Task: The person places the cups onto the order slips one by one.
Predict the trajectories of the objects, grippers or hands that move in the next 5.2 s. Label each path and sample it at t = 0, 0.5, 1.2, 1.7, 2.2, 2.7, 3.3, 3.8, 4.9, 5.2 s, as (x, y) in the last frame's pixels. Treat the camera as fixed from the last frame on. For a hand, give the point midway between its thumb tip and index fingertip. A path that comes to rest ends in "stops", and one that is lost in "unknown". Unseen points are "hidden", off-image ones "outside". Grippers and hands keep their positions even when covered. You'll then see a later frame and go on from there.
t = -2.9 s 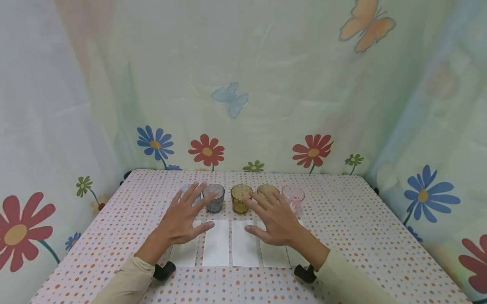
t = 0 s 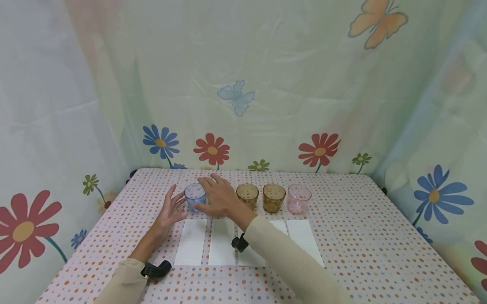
blue glass cup: (196, 197) (196, 197) (196, 197) (195, 198) (196, 198) (194, 202) (189, 211) (191, 216) (189, 227) (189, 228)
right hand: (206, 191) (203, 192) (203, 191) (203, 191) (204, 192) (201, 196) (196, 205) (198, 210) (197, 223) (196, 224)

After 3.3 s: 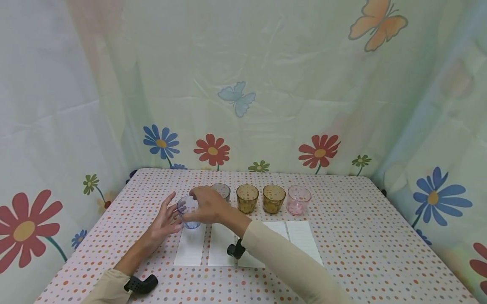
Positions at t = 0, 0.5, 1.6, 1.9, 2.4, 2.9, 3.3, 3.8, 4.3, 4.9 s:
blue glass cup: (189, 211) (191, 216) (189, 228) stops
left hand: (188, 208) (188, 209) (190, 217) (190, 218) (190, 219) (196, 216) (200, 216) (203, 217) stops
right hand: (196, 206) (199, 210) (197, 223) (196, 224) (196, 221) (206, 203) (213, 195) (215, 190) (217, 188) (225, 184)

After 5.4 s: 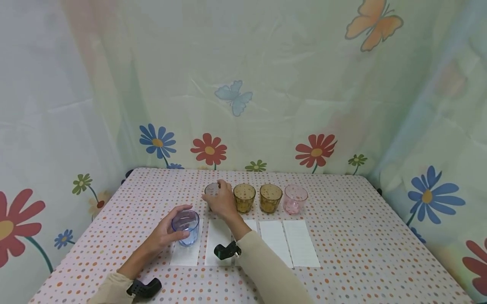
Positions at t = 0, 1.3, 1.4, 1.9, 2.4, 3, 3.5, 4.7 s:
gray glass cup: (215, 197) (216, 197) (215, 197) (214, 197) (213, 197) (213, 199) (216, 204) (217, 219)
right hand: (221, 188) (221, 188) (221, 189) (219, 189) (218, 190) (217, 191) (220, 196) (220, 213)

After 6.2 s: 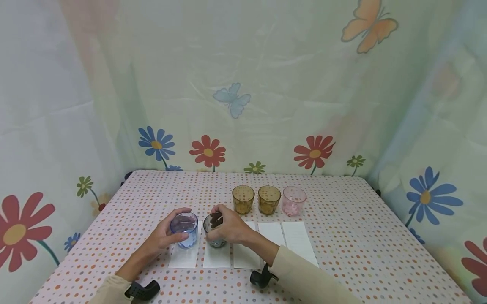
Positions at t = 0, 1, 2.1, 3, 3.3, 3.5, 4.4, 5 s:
right hand: (219, 227) (218, 224) (221, 202) (241, 191) (244, 190) stops

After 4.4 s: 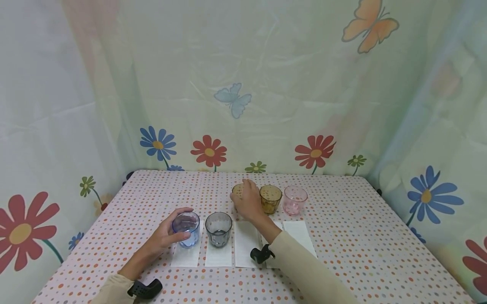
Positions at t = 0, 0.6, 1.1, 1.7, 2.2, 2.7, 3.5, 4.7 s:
amber glass cup: (243, 198) (242, 197) (242, 198) (242, 198) (242, 199) (242, 199) (242, 200) (246, 211)
right hand: (248, 185) (247, 186) (247, 187) (246, 189) (245, 188) (246, 189) (246, 191) (248, 204)

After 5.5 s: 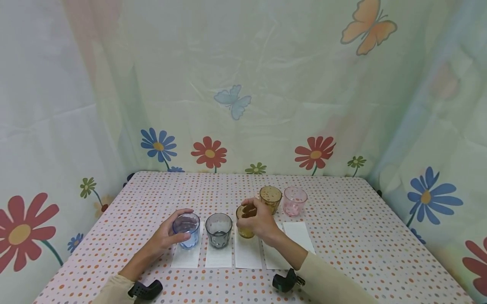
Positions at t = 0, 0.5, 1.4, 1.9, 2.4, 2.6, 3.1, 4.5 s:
amber glass cup: (247, 221) (246, 228) stops
right hand: (249, 214) (248, 222) (247, 226) (246, 226) (247, 217) (248, 212) (268, 195) (279, 192)

